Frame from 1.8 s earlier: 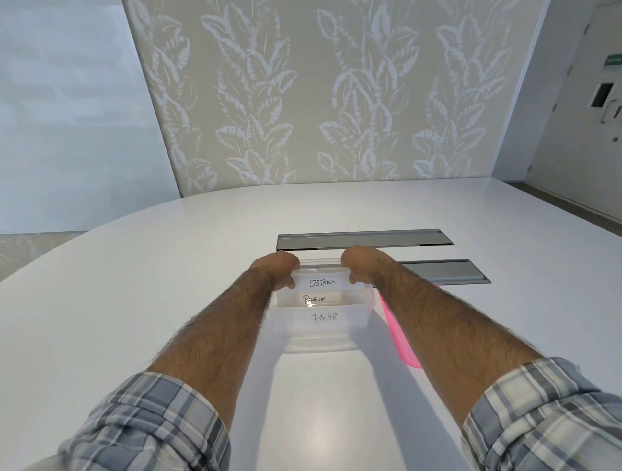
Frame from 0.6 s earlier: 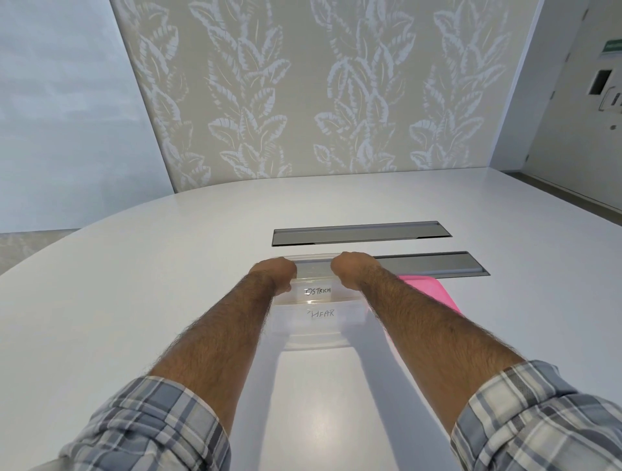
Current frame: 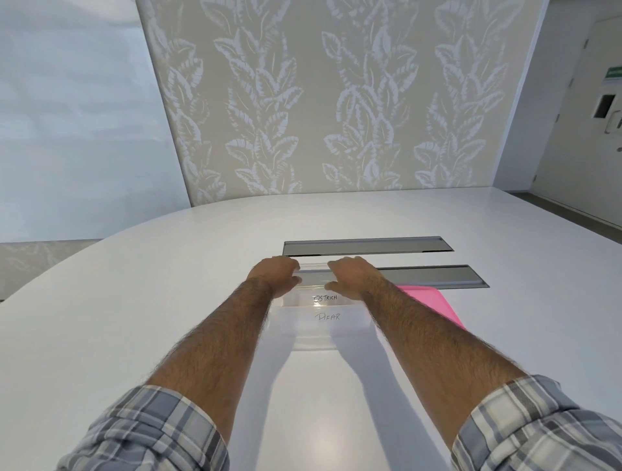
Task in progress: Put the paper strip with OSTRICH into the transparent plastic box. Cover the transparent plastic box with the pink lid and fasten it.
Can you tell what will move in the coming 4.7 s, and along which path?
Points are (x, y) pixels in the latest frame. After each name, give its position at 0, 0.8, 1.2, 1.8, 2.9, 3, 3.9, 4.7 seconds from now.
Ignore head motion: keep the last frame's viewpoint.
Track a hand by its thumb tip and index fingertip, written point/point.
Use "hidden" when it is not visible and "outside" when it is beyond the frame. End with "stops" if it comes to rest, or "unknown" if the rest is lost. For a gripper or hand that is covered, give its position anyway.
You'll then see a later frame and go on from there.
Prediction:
pink plastic lid: (426, 308) (426, 308) (426, 308) (426, 308) (425, 320) (429, 315) (424, 239) (334, 233)
left hand: (298, 277)/(297, 266) (309, 275)/(305, 245) (373, 299)/(370, 268) (427, 328)/(406, 308) (418, 325)/(405, 302) (416, 324)/(409, 297) (412, 250)/(382, 257) (300, 266)/(294, 242)
right hand: (328, 283)/(335, 270) (345, 284)/(365, 246) (414, 301)/(436, 265) (455, 313)/(465, 298) (466, 328)/(475, 329) (474, 330)/(481, 330) (456, 267)/(460, 262) (355, 254)/(359, 251)

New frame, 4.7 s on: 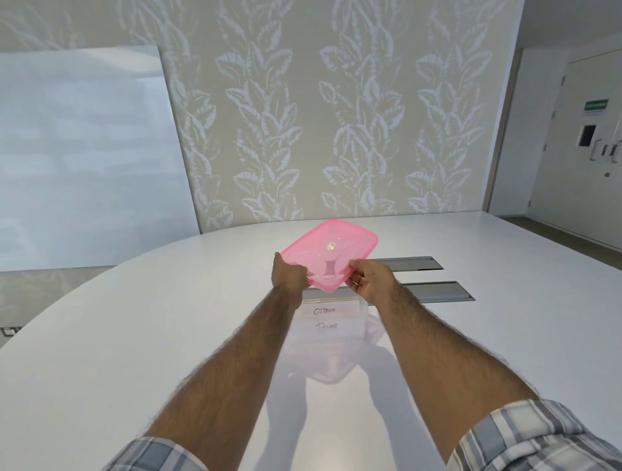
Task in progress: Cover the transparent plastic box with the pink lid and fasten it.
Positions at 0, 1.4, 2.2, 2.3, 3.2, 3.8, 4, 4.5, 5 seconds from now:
pink plastic lid: (330, 252) (322, 291) (322, 295) (322, 297) (321, 299) stops
left hand: (300, 278)/(295, 258) (276, 291)/(270, 282) (279, 293)/(275, 289) (277, 295)/(278, 294) (279, 288)/(276, 281) (290, 277)/(284, 284) (290, 275)/(285, 283) stops
right hand: (347, 267)/(350, 265) (355, 290)/(367, 295) (355, 297)/(368, 297) (355, 298)/(367, 297) (361, 296)/(368, 296) (362, 284)/(360, 287) (358, 277)/(359, 283) stops

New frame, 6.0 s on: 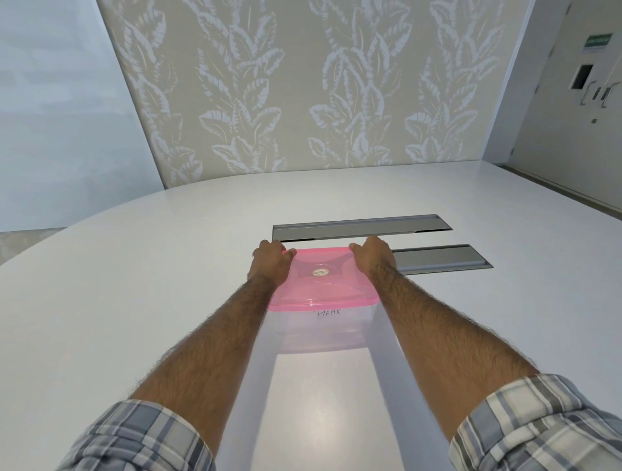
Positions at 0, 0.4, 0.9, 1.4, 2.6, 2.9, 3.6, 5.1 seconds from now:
left hand: (292, 248)/(283, 253) (286, 246)/(278, 248) (284, 247)/(277, 254) (310, 255)/(294, 252) (320, 262)/(294, 245) (320, 261)/(294, 245) (319, 262)/(295, 246) (285, 260)/(274, 267)
right hand: (354, 243)/(364, 251) (354, 242)/(363, 248) (355, 237)/(362, 243) (356, 238)/(361, 244) (349, 235)/(358, 242) (349, 234)/(359, 243) (374, 259)/(381, 281) (372, 263)/(382, 275)

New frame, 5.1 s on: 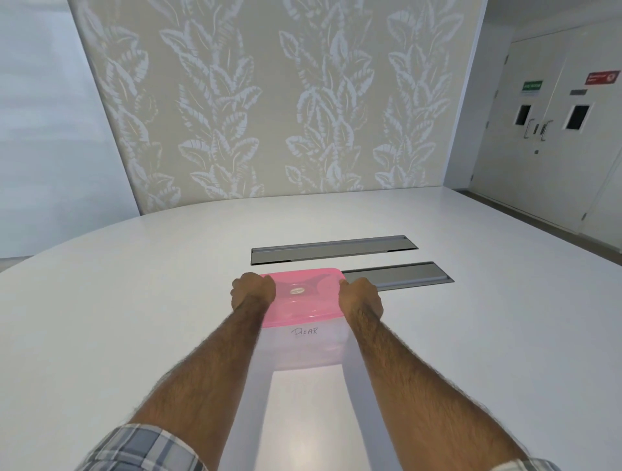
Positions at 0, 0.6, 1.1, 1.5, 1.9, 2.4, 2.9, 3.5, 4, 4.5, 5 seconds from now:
left hand: (264, 280)/(253, 287) (257, 284)/(256, 287) (263, 279)/(253, 284) (256, 286)/(253, 290) (249, 289)/(246, 288) (272, 276)/(249, 285) (261, 278)/(249, 290) (253, 272)/(246, 278) (252, 273)/(249, 282) (259, 275)/(255, 278) (258, 271)/(251, 279)
right hand: (345, 280)/(355, 291) (339, 278)/(353, 286) (352, 281)/(359, 293) (344, 282)/(357, 289) (343, 282)/(356, 289) (341, 284)/(357, 293) (345, 281)/(357, 290) (348, 276)/(355, 284) (350, 276)/(355, 294) (348, 279)/(353, 290) (337, 266)/(339, 272)

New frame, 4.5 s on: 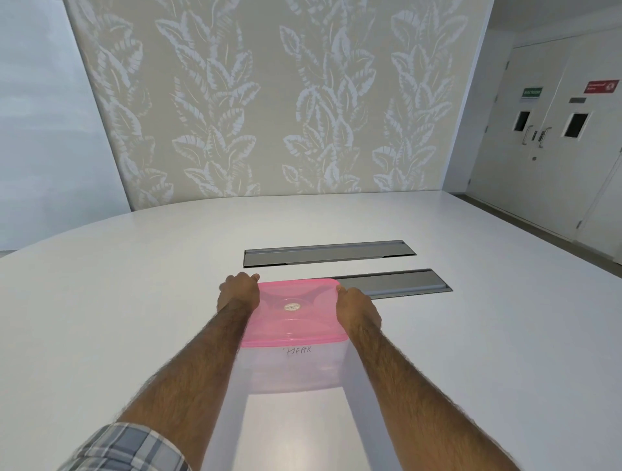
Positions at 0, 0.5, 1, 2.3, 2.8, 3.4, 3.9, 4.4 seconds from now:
left hand: (250, 280)/(246, 283) (249, 276)/(242, 285) (269, 273)/(247, 276) (266, 274)/(237, 266) (269, 280)/(249, 281) (233, 303)/(230, 315) (258, 292)/(253, 286) (271, 304)/(263, 281)
right hand: (344, 287)/(348, 299) (332, 273)/(334, 279) (318, 264)/(329, 271) (321, 259)/(330, 272) (318, 282)/(336, 283) (345, 292)/(348, 310) (315, 289)/(322, 288) (297, 306)/(308, 284)

